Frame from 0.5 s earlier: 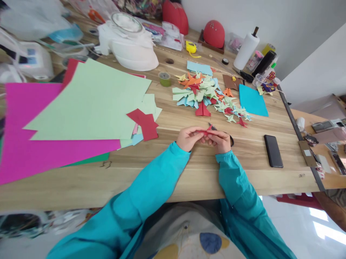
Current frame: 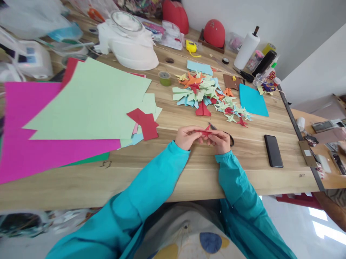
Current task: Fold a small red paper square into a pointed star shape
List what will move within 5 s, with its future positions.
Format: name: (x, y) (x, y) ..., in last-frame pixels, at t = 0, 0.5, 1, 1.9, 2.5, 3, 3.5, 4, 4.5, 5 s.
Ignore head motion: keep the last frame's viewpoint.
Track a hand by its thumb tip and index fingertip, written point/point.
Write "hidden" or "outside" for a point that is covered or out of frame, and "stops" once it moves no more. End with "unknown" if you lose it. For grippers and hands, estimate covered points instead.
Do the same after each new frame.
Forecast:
right hand: (209, 136)/(208, 132) (209, 136)/(208, 134) (209, 135)/(210, 134) (209, 134)/(210, 131) (208, 134)/(209, 135) (208, 133)/(209, 138) (207, 134)/(205, 141) stops

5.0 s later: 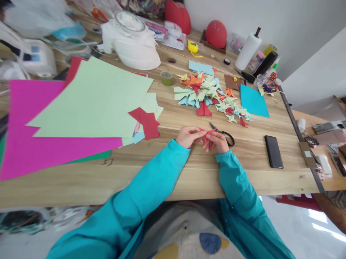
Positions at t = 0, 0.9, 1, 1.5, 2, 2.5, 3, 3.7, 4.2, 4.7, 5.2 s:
left hand: (208, 133)/(204, 135) (208, 132)/(206, 137) (207, 131)/(206, 136) (207, 130)/(205, 136) (205, 128)/(202, 133) (205, 127)/(203, 133) (204, 125)/(203, 132) (206, 128)/(204, 133) (209, 132)/(204, 134) (206, 130)/(205, 135) (204, 127)/(203, 133)

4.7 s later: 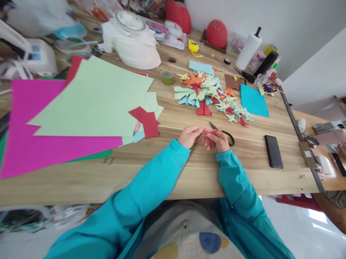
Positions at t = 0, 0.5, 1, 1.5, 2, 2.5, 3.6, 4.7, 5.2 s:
left hand: (206, 129)/(205, 135) (204, 127)/(203, 133) (208, 132)/(206, 132) (209, 133)/(207, 134) (210, 136)/(208, 135) (210, 133)/(208, 134) (209, 135)/(206, 137) (205, 128)/(207, 129) (207, 132)/(207, 130)
right hand: (207, 134)/(206, 138) (210, 131)/(205, 138) (208, 132)/(206, 139) (212, 129)/(207, 141) (211, 131)/(208, 142) (211, 134)/(210, 139) (208, 134)/(208, 141) (210, 131)/(210, 136) (203, 139)/(204, 138)

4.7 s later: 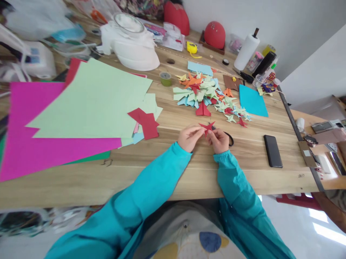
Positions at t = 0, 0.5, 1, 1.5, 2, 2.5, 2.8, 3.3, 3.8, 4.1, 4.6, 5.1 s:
red folded paper star: (208, 127) (207, 130) (205, 132) (206, 133) stops
left hand: (204, 129)/(205, 130) (206, 133)/(206, 131) (205, 133)/(206, 130) (207, 135)/(206, 130) (206, 135)/(204, 132) (205, 136)/(204, 132) (205, 132)/(206, 129) (209, 138)/(205, 133) stops
right hand: (209, 131)/(209, 136) (202, 140)/(203, 139) (207, 133)/(209, 131) (206, 136)/(209, 135) stops

